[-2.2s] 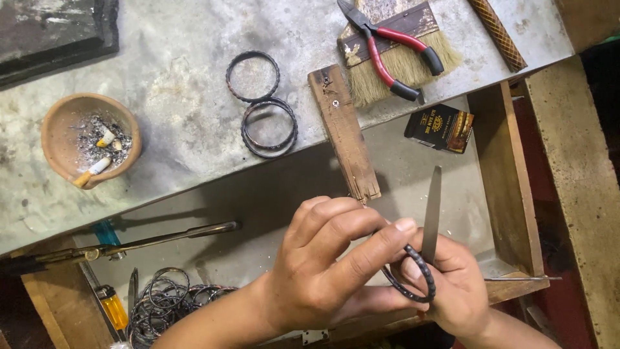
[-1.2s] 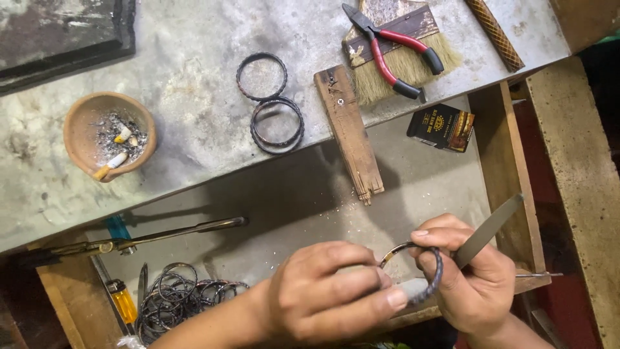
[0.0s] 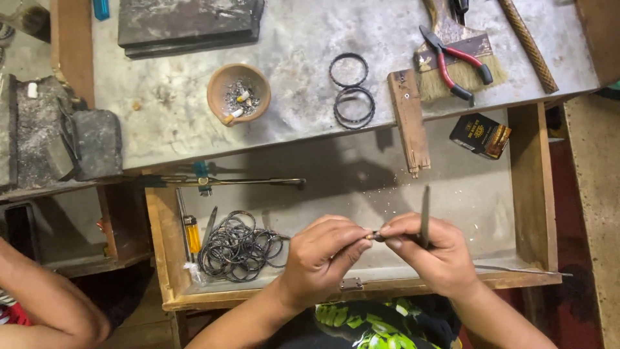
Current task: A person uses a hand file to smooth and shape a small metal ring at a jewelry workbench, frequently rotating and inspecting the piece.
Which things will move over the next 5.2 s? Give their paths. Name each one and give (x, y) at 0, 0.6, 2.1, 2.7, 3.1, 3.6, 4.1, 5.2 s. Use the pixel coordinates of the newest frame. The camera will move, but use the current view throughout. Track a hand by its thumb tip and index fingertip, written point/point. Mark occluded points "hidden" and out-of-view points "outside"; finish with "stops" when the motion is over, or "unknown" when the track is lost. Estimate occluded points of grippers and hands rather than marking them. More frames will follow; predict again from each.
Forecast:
flat metal hand file with red handle: (424, 225) (354, 200) (383, 188) (421, 190) (460, 168) (463, 190) (459, 183) (448, 174)
dark patterned metal bangle: (376, 236) (312, 242) hidden hidden hidden hidden hidden hidden
dark patterned metal bangle: (355, 106) (355, 106) (334, 99) (366, 191) (414, 177) (418, 161) (426, 167) (415, 176)
left hand: (369, 244)/(369, 234) (312, 228)/(312, 225) (336, 124)/(333, 111) (345, 192)/(352, 185) (411, 195)/(410, 170) (415, 183)/(417, 166) (420, 186)/(431, 176) (423, 194)/(426, 172)
right hand: (391, 241)/(384, 235) (349, 211)/(345, 209) (372, 191)/(363, 188) (403, 199)/(389, 194) (433, 176)/(421, 172) (466, 194)/(459, 176) (459, 184)/(453, 178) (441, 178)/(433, 176)

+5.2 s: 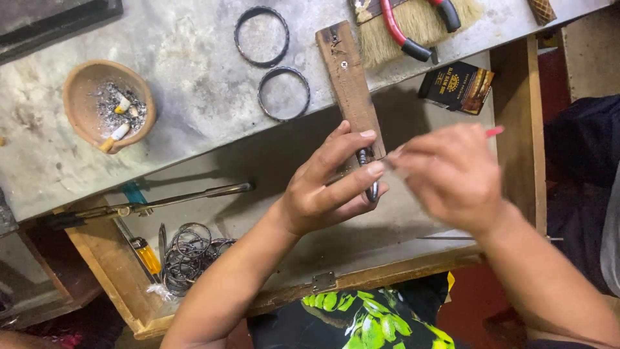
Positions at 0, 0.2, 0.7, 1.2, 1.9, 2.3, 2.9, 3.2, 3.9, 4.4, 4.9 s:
flat metal hand file with red handle: (412, 157) (426, 152) (434, 140) (414, 152) (435, 138) (413, 156) (426, 187) (417, 186) (428, 166) (415, 162) (435, 155)
dark patterned metal bangle: (367, 174) (366, 173) (367, 174) (369, 173) (377, 172) (381, 170) (386, 196) (404, 209) (369, 176) (360, 178) (366, 178)
left hand: (382, 190)/(378, 170) (383, 190)/(374, 167) (384, 190)/(376, 167) (381, 191)/(379, 170) (382, 185)/(391, 169) (382, 183)/(395, 163) (392, 234)/(371, 188) (403, 247)/(414, 200) (391, 197)/(366, 162) (382, 201)/(351, 166) (385, 197)/(362, 166)
right hand: (404, 163)/(394, 162) (416, 157)/(415, 156) (432, 142)/(429, 137) (407, 161)/(399, 161) (424, 144)/(418, 143) (405, 163)/(405, 159) (401, 190)/(390, 188) (389, 184)/(383, 197) (413, 173)/(410, 164) (394, 169)/(398, 165) (412, 162)/(417, 163)

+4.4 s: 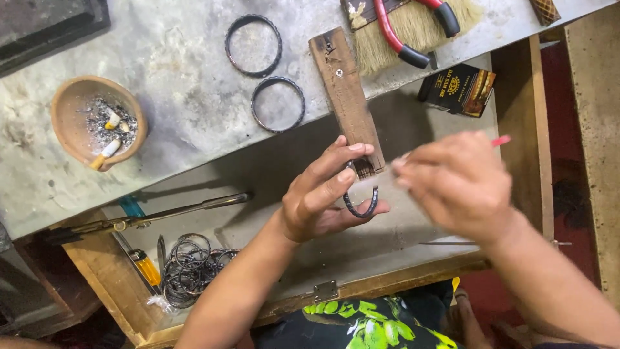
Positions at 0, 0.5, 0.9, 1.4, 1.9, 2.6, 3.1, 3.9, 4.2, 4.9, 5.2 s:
flat metal hand file with red handle: (417, 170) (437, 162) (422, 164) (437, 160) (449, 149) (421, 171) (440, 151) (434, 149) (435, 148) (419, 158) (433, 148)
dark patterned metal bangle: (360, 189) (366, 189) (365, 190) (365, 191) (359, 188) (353, 187) (352, 186) (385, 182) (379, 182) (369, 187) (366, 187)
left hand: (383, 211)/(350, 179) (387, 207)/(362, 178) (386, 208)/(359, 182) (387, 208)/(361, 184) (382, 211)/(352, 178) (380, 211)/(340, 177) (380, 205)/(338, 180) (386, 196)/(396, 171) (389, 196)/(386, 163) (388, 202)/(374, 178) (388, 203)/(367, 179)
right hand: (396, 177)/(400, 173) (414, 170)/(419, 171) (393, 171)/(400, 175) (413, 169)/(421, 168) (437, 155)/(436, 144) (402, 187)/(405, 176) (430, 158)/(433, 149) (420, 155)/(421, 145) (419, 157)/(421, 144) (393, 176)/(398, 173) (407, 163)/(415, 161)

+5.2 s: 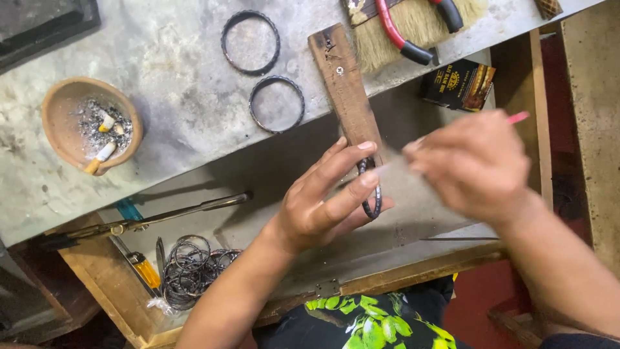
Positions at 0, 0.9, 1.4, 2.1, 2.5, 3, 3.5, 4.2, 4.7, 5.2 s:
flat metal hand file with red handle: (436, 148) (421, 201) (400, 255) (386, 258) (397, 224) (381, 244) (396, 219) (380, 221) (379, 213) (400, 222)
dark patterned metal bangle: (369, 188) (356, 239) (346, 262) (339, 266) (338, 278) (340, 281) (339, 246) (269, 279) hidden hidden
dark patterned metal bangle: (277, 104) (277, 104) (277, 104) (277, 104) (277, 104) (277, 104) (277, 104) (277, 104) (277, 104) (336, 244)
left hand: (391, 203)/(372, 181) (389, 273)/(337, 242) (355, 299)/(332, 251) (358, 298)/(322, 248) (333, 268)/(342, 252) (337, 269)/(345, 271) (319, 274)/(318, 263) (289, 301)/(283, 296) (284, 156)/(272, 132) (348, 269)/(340, 259)
right hand: (410, 164)/(417, 161) (398, 227)/(383, 215) (365, 271)/(357, 263) (355, 281)/(357, 273) (368, 238)/(356, 231) (351, 257)/(340, 251) (371, 238)/(353, 220) (353, 231)/(336, 219) (360, 228)/(353, 222) (372, 232)/(359, 213)

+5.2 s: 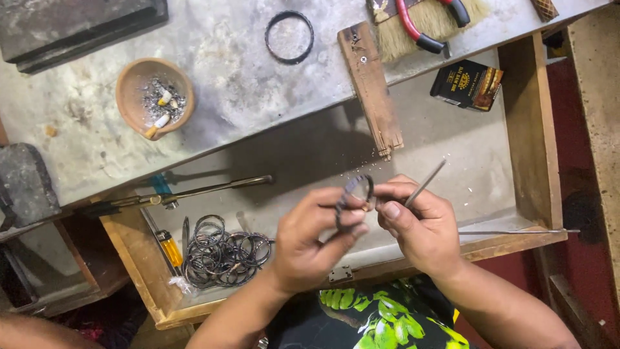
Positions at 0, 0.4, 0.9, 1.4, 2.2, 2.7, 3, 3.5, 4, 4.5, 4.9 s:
flat metal hand file with red handle: (413, 198) (417, 192) (453, 167) (442, 144) (452, 141) (441, 135) (447, 134) (426, 155) (444, 142) (437, 166) (426, 168)
dark patterned metal bangle: (355, 203) (387, 222) (389, 153) (385, 154) (389, 151) (390, 152) (382, 150) (378, 148) (389, 151) (388, 167) (400, 181)
left hand: (364, 231)/(358, 218) (398, 245)/(386, 198) (405, 174)/(388, 134) (399, 173)/(384, 141) (400, 170)/(393, 138) (400, 169)/(395, 137) (396, 174)/(381, 130) (395, 175)/(377, 131) (398, 167)/(392, 136) (418, 195)/(372, 143) (414, 215)/(407, 158)
right hand: (387, 206)/(374, 191) (389, 202)/(384, 208) (448, 169)/(435, 153) (422, 150)/(425, 148) (431, 147)/(431, 141) (418, 145)/(421, 141) (422, 142)/(425, 136) (404, 162)/(407, 154) (423, 150)/(429, 146) (410, 191)/(412, 160) (405, 182)/(395, 178)

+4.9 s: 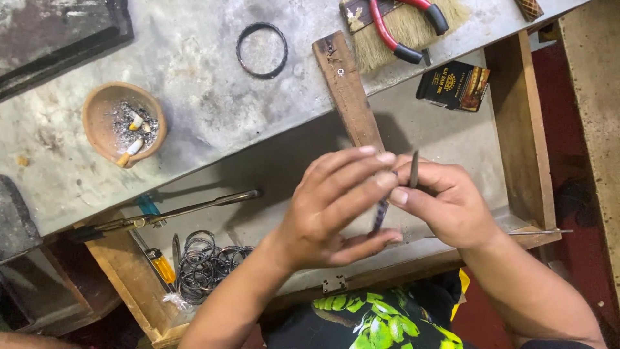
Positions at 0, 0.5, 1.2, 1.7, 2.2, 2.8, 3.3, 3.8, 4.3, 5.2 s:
flat metal hand file with red handle: (414, 179) (437, 164) (417, 159) (442, 146) (429, 148) (428, 148) (432, 144) (414, 155) (420, 147) (411, 154)
dark patterned metal bangle: (384, 204) (370, 169) (360, 172) (361, 169) (361, 170) (361, 169) (368, 170) (368, 169) (367, 167) (362, 165)
left hand: (402, 234)/(390, 179) (392, 190)/(366, 157) (384, 192)/(349, 161) (386, 187)/(350, 158) (385, 189)/(350, 159) (387, 189)/(352, 159) (389, 189)/(364, 156) (388, 186)/(368, 154) (388, 185)/(366, 146) (384, 187)/(359, 148)
right hand: (393, 195)/(382, 190) (439, 165)/(429, 158) (400, 167)/(393, 162) (427, 149)/(428, 147) (411, 159)/(416, 152) (408, 162)/(413, 152) (408, 156)/(414, 147) (386, 171)/(387, 160) (393, 164)/(395, 152) (391, 168)/(392, 157)

